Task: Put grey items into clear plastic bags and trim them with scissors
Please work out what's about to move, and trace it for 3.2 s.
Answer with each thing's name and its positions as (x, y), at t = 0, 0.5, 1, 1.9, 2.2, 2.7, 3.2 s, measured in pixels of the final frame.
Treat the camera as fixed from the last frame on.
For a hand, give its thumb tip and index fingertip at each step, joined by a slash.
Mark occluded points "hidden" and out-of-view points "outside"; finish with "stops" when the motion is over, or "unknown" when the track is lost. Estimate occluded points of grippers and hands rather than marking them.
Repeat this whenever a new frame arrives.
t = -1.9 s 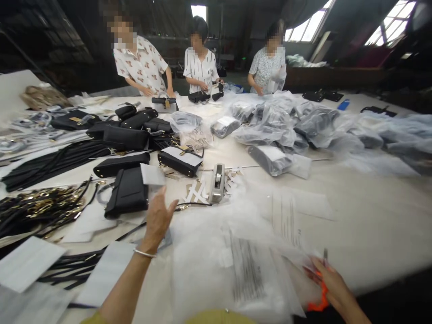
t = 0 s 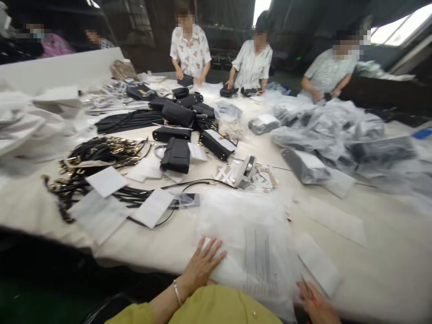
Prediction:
thread snips with orange ribbon: hidden (258, 238) (284, 225) (276, 226) (245, 219) (254, 218) (261, 259)
clear printed plastic bag: (246, 248) (246, 217) (244, 214) (243, 208) (243, 211) (246, 219) (250, 231)
left hand: (219, 286)/(227, 253) (220, 234)/(228, 228) (217, 198)/(218, 197) (211, 189)/(209, 188) (236, 215)/(242, 204) (233, 207)/(236, 196) (232, 207)/(236, 197)

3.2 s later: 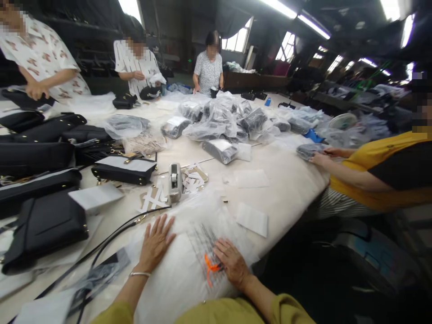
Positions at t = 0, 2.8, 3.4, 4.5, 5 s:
thread snips with orange ribbon: (215, 262) (221, 211) (218, 184) (218, 190) (213, 191)
clear printed plastic bag: (189, 252) (196, 199) stops
clear printed plastic bag: (220, 150) (214, 193) (211, 189) (216, 185) (215, 184)
dark grey handbag: (219, 151) (221, 186) (215, 179) (220, 180) (219, 179)
right hand: (224, 265)/(212, 254) (219, 214)/(214, 212) (214, 176)/(210, 180) (209, 182)/(209, 192) (204, 183)/(208, 191)

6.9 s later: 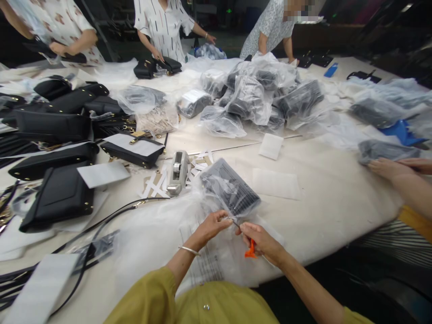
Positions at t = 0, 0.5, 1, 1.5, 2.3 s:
thread snips with orange ribbon: (246, 236) (242, 236) (238, 232) (274, 206) (285, 207)
clear printed plastic bag: (227, 198) (227, 199) (227, 198) (228, 198) (217, 193)
left hand: (231, 223)/(233, 222) (228, 230)/(234, 219) (226, 231)/(233, 219) (221, 234)/(226, 222) (209, 190)/(195, 182)
right hand: (240, 224)/(238, 235) (237, 222)/(235, 233) (230, 217)/(235, 229) (272, 200)/(264, 202) (229, 188)/(239, 173)

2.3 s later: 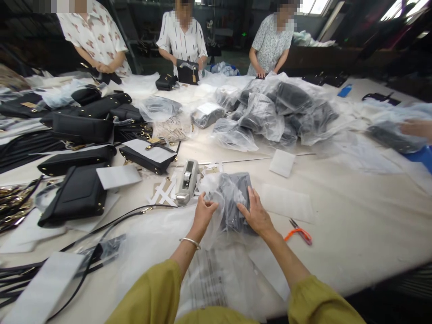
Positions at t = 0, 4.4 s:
clear printed plastic bag: (226, 207) (217, 247)
dark grey handbag: (236, 202) (200, 138)
left hand: (218, 203)/(204, 192) (175, 293)/(175, 290)
right hand: (239, 203)/(249, 188) (250, 196)/(245, 199)

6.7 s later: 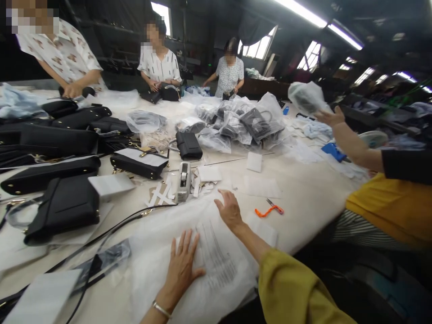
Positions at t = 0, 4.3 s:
clear printed plastic bag: (199, 257) (152, 277)
clear printed plastic bag: (215, 140) (199, 227)
dark grey handbag: (215, 140) (210, 219)
right hand: (215, 204)/(215, 194) (204, 220)/(201, 209)

